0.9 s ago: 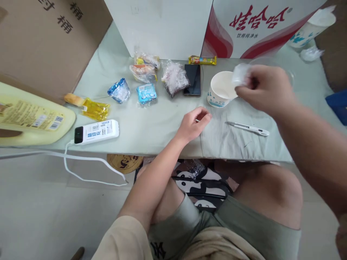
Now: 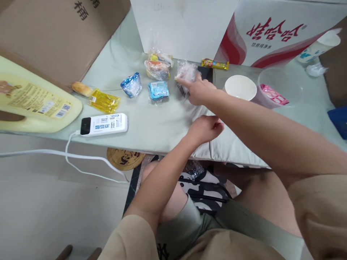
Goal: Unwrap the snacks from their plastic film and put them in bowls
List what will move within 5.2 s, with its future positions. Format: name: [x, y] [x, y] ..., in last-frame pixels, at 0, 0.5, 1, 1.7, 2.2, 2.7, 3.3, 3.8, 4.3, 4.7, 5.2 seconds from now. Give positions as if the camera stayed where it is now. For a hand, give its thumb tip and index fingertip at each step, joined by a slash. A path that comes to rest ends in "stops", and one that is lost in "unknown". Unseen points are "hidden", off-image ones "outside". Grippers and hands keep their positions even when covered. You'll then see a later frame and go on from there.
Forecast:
clear plastic film: [186, 74] [204, 84] [231, 130] [237, 131] [229, 122] [206, 109] [219, 117] [212, 110] [220, 120] [220, 117] [223, 122]
dark brown snack packet: [185, 81] [202, 87] [231, 134] [239, 129] [231, 119] [206, 110] [220, 116] [212, 111] [224, 123] [224, 122] [230, 124]
white utility knife: [256, 134] [256, 134] [256, 134] [256, 134] [256, 134] [249, 132] [232, 124] [240, 124] [251, 127] stops
left hand: [220, 125]/[216, 131] [218, 130]/[214, 135] [243, 129]/[233, 122] [239, 135]/[235, 120] [236, 124]/[223, 111] [212, 111]/[199, 100] [229, 127]/[217, 106] [218, 118]/[205, 99] [216, 113]/[208, 112] [198, 112]/[192, 98] [205, 118]/[205, 117]
right hand: [192, 101]/[182, 82] [204, 101]/[197, 82] [232, 145]/[224, 134] [250, 137]/[243, 118] [234, 132]/[232, 128] [254, 132]/[250, 126] [238, 129]/[231, 121] [245, 128]/[242, 120] [232, 134]/[230, 115] [258, 125]/[250, 124] [247, 130]/[240, 129]

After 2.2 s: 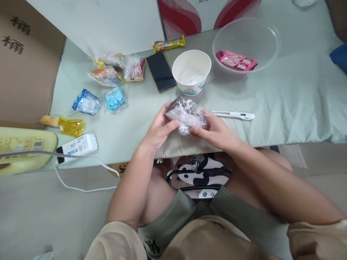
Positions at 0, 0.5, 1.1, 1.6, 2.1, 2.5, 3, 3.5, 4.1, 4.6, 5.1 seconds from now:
clear plastic film: [186, 116] [165, 106] [181, 112] [171, 106] [180, 116] [183, 111] [183, 118] [177, 134] [176, 136] [179, 137] [183, 132]
dark brown snack packet: [184, 113] [163, 108] [178, 111] [169, 108] [184, 117] [187, 115] [189, 118] [189, 119] [189, 130] [191, 130] [233, 97]
white utility knife: [233, 115] [226, 114] [194, 115] [209, 110] [213, 116] stops
left hand: [182, 122]/[177, 105] [164, 110]/[152, 99] [187, 121]/[172, 100] [172, 115]/[156, 97] [169, 110]/[162, 111] [155, 112]/[144, 100] [158, 120]/[157, 119] [159, 123]/[153, 117] [169, 111]/[166, 118] [167, 110]/[167, 114] [155, 111]/[158, 115]
right hand: [187, 128]/[192, 121] [225, 116]/[221, 109] [196, 122]/[190, 113] [214, 114]/[210, 105] [193, 128]/[186, 107] [221, 109]/[213, 110] [207, 119]/[202, 119] [204, 129]/[200, 124] [196, 135]/[183, 118] [189, 135]/[184, 122] [218, 108]/[229, 89]

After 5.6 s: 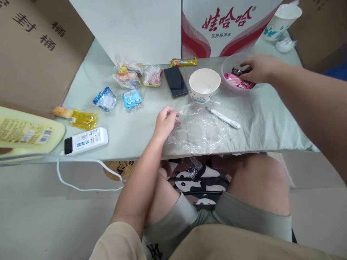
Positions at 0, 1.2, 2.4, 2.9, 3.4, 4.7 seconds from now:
clear plastic film: [199, 129] [195, 133] [192, 133] [188, 126] [192, 112] [194, 128]
left hand: [175, 112]/[176, 116] [182, 127]/[184, 123] [174, 126]/[170, 125] [163, 106]/[158, 108] [158, 103]/[152, 99] [185, 109]/[186, 112]
right hand: [232, 78]/[241, 70] [208, 129]/[199, 117] [215, 121]/[213, 123] [216, 121]/[215, 109] [220, 112]/[223, 100] [201, 124]/[211, 122]

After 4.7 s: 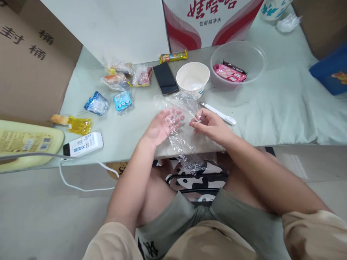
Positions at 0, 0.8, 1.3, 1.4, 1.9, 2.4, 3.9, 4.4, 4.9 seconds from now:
clear plastic film: [182, 129] [182, 124] [181, 128] [182, 124] [181, 119] [185, 121] [188, 118] [187, 80] [189, 81]
left hand: [170, 109]/[174, 112] [170, 121]/[167, 116] [175, 122]/[170, 114] [174, 122]/[166, 104] [177, 115]/[176, 113] [170, 115]/[170, 114] [183, 115]/[181, 115] [173, 111]/[173, 117] [171, 113]/[167, 123]
right hand: [188, 125]/[199, 121] [197, 120]/[196, 119] [191, 125]/[195, 103] [192, 123]/[197, 99] [188, 124]/[188, 117] [204, 111]/[198, 111] [190, 122]/[198, 116] [190, 85]/[190, 82] [156, 73]/[154, 69]

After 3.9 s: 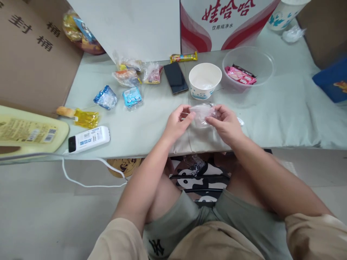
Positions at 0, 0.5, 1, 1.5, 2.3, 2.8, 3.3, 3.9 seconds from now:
clear plastic film: [202, 115] [199, 79] [201, 81] stops
clear plastic film: [152, 73] [152, 73] [152, 73] [152, 77] [190, 116] [182, 106] [195, 115] [191, 112]
red and gold snack packets: [154, 74] [154, 74] [154, 74] [154, 79] [190, 116] [182, 107] [194, 116] [191, 113]
white utility knife: [239, 121] [239, 121] [239, 121] [239, 121] [239, 121] [225, 112] [208, 113] [204, 113]
left hand: [196, 113]/[193, 112] [187, 108]/[185, 114] [185, 109]/[180, 120] [175, 102]/[173, 118] [197, 123]/[190, 115] [179, 102]/[176, 103] [196, 118]/[193, 108] [189, 110]/[181, 98]
right hand: [203, 119]/[210, 114] [202, 85]/[202, 82] [171, 71]/[168, 67] [157, 87]/[151, 87] [201, 136]/[196, 140] [225, 116]/[226, 109] [208, 117]/[201, 121] [207, 118]/[199, 118]

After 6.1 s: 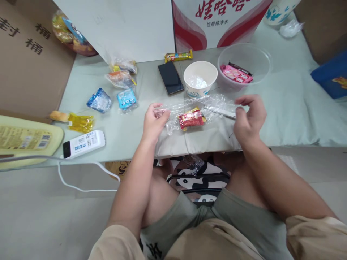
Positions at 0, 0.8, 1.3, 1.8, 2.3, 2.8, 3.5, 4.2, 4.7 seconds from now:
clear plastic film: [198, 116] [184, 126] [184, 118] [191, 124] [181, 125] [180, 129] [184, 133] [188, 125] [189, 142]
red and gold snack packets: [191, 119] [188, 124] [195, 131] [263, 42] [250, 61] stops
left hand: [171, 108]/[162, 107] [169, 99]/[163, 107] [164, 101]/[157, 109] [165, 102]/[159, 108] [167, 117]/[153, 95] [158, 124]/[163, 120] [160, 123]/[158, 124] [156, 112]/[151, 106] [182, 133]/[179, 116]
right hand: [235, 110]/[229, 104] [197, 130]/[192, 121] [199, 130]/[195, 127] [254, 58]/[271, 34] [203, 131]/[192, 121] [206, 125]/[196, 117] [206, 126]/[205, 120] [227, 102]/[218, 106] [189, 135]/[192, 135]

